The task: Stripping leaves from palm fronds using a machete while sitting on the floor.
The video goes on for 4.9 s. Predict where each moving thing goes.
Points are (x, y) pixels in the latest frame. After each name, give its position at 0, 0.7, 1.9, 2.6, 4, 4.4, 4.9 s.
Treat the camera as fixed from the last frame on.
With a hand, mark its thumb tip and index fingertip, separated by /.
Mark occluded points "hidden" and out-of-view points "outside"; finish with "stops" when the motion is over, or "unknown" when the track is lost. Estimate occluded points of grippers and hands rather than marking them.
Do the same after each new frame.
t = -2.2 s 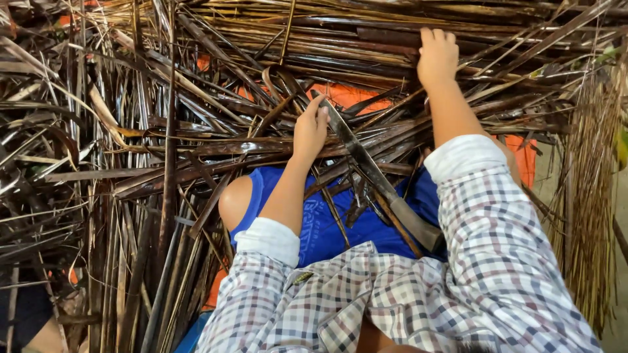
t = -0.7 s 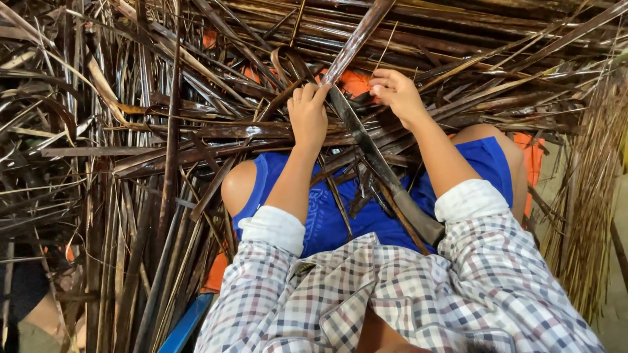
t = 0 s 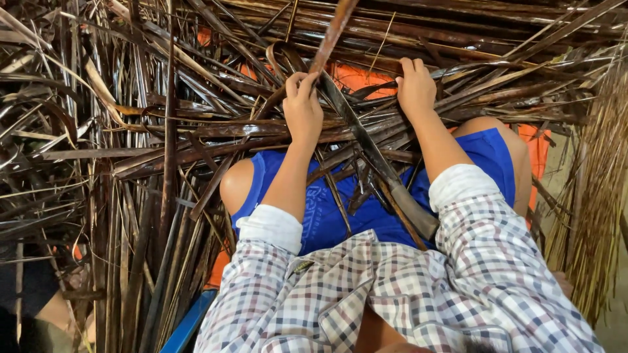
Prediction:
machete with dark blade: (375, 159) (375, 159) (375, 159) (364, 163) (352, 128) (341, 123) (348, 119)
long brown palm leaflet with thin midrib: (332, 37) (277, 41) (361, 60) (320, 52) (394, 39) (390, 57) (375, 62)
left hand: (310, 87)/(316, 74) (298, 93)/(280, 74) (332, 93)/(355, 86) (300, 80)/(321, 77) (351, 105)/(359, 112) (358, 114)/(358, 122) (346, 124)/(338, 133)

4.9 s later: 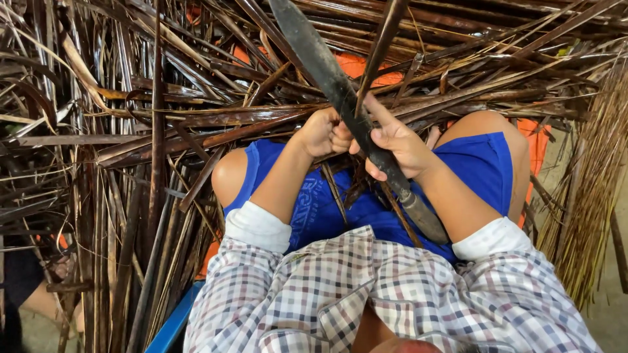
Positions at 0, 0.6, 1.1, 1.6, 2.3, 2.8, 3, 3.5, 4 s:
machete with dark blade: (357, 120) (374, 119) (369, 120) (375, 119) (457, 93) (461, 88) (466, 84) (458, 101) (371, 120)
long brown palm leaflet with thin midrib: (379, 51) (414, 58) (390, 58) (400, 59) (399, 77) (361, 94) (343, 107) (383, 113) (393, 153)
left hand: (347, 117)/(338, 126) (354, 115)/(367, 95) (351, 109)/(360, 100) (361, 106)/(360, 107) (284, 133)/(279, 146) (174, 153)/(173, 149) (110, 166)/(111, 164) (297, 118)/(296, 97) (342, 120)/(358, 107)
right hand: (371, 133)/(364, 93) (376, 120)/(375, 81) (372, 122)/(369, 86) (376, 117)/(381, 77) (458, 66)/(468, 35) (462, 61)/(462, 49) (475, 58)/(490, 37) (448, 88)/(476, 39) (379, 138)/(370, 93)

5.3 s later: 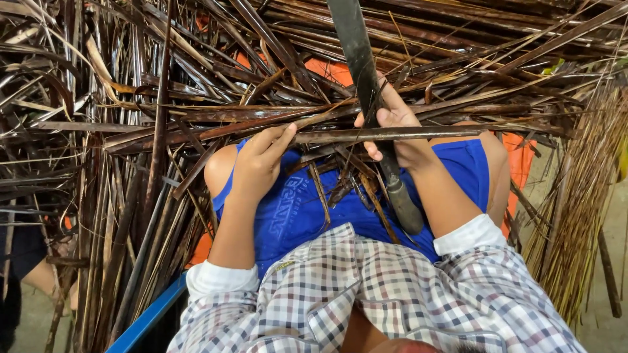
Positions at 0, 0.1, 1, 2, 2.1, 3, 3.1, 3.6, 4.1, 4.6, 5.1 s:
machete with dark blade: (371, 106) (371, 106) (418, 102) (437, 96) (425, 100) (374, 113) (384, 109) (401, 109) (389, 109) (393, 110) (419, 108)
long brown palm leaflet with thin midrib: (368, 120) (367, 119) (340, 119) (358, 115) (365, 124) (369, 133) (368, 133) (363, 125) (371, 131) (368, 132) (359, 127)
left hand: (280, 141)/(295, 129) (275, 144)/(289, 131) (183, 169)/(185, 167) (249, 154)/(246, 144) (289, 146)/(288, 136) (304, 143)/(309, 136) (293, 147)/(297, 139) (285, 153)/(285, 131) (310, 134)/(313, 132) (293, 144)/(295, 143) (253, 157)/(261, 156)
right hand: (380, 112)/(372, 72) (381, 111)/(375, 69) (424, 85)/(423, 50) (439, 90)/(479, 42) (418, 104)/(453, 45) (380, 122)/(380, 76) (391, 118)/(393, 70) (406, 117)/(414, 63) (397, 121)/(405, 71) (400, 121)/(408, 72) (425, 113)/(434, 61)

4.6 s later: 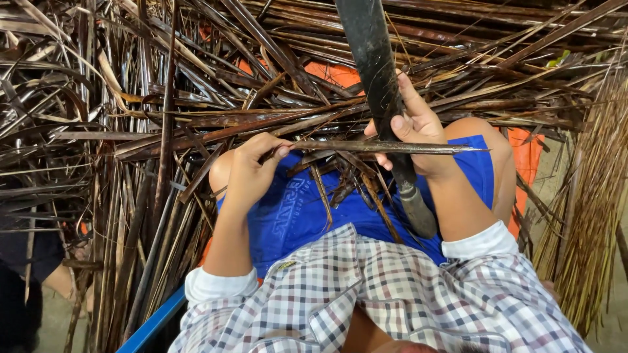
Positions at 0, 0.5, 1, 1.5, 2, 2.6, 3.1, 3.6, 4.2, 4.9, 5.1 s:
machete with dark blade: (386, 110) (411, 108) (422, 105) (424, 101) (439, 100) (362, 114) (375, 114) (364, 117) (358, 115) (383, 108) (325, 130)
long brown palm leaflet with thin midrib: (363, 132) (355, 128) (340, 125) (361, 110) (291, 63) (335, 86) (398, 72) (400, 70) (393, 77) (357, 107) (357, 117)
left hand: (289, 147)/(292, 147) (253, 161)/(260, 160) (188, 176)/(197, 171) (218, 166)/(225, 157) (271, 78)/(275, 75) (308, 92)/(309, 89) (341, 127)/(338, 120) (344, 98)/(359, 89) (328, 111)/(341, 110) (300, 120)/(309, 121) (303, 125)/(318, 125)
right hand: (393, 121)/(399, 72) (417, 111)/(425, 60) (432, 100)/(441, 50) (429, 82)/(467, 41) (447, 83)/(485, 43) (369, 128)/(374, 79) (379, 118)/(385, 73) (373, 132)/(381, 82) (370, 137)/(356, 113) (387, 121)/(378, 110) (345, 148)/(330, 136)

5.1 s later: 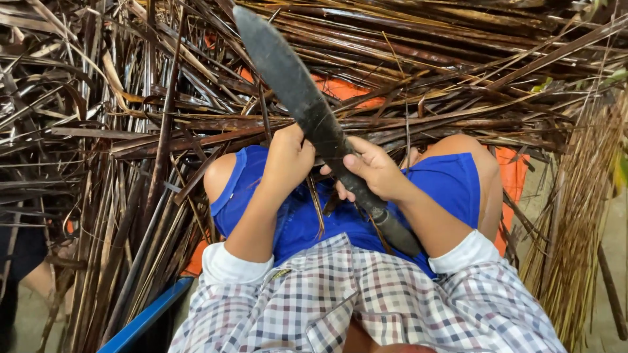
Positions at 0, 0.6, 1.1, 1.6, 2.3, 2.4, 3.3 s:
machete with dark blade: (327, 139) (414, 124) (365, 168) stops
long brown palm leaflet with thin midrib: (358, 127) (329, 109) (332, 104) hidden hidden hidden hidden
left hand: (306, 132)/(321, 133) (275, 138)/(286, 141) (285, 138)/(289, 136) (314, 152)/(318, 157) (309, 128)/(302, 144) (313, 120)/(310, 144) (301, 104)/(305, 92)
right hand: (347, 156)/(332, 143) (412, 107)/(406, 101) (356, 152)/(358, 124) (458, 148)/(456, 145) (577, 270)/(578, 269) (577, 261)/(588, 266) (439, 27)/(438, 19)

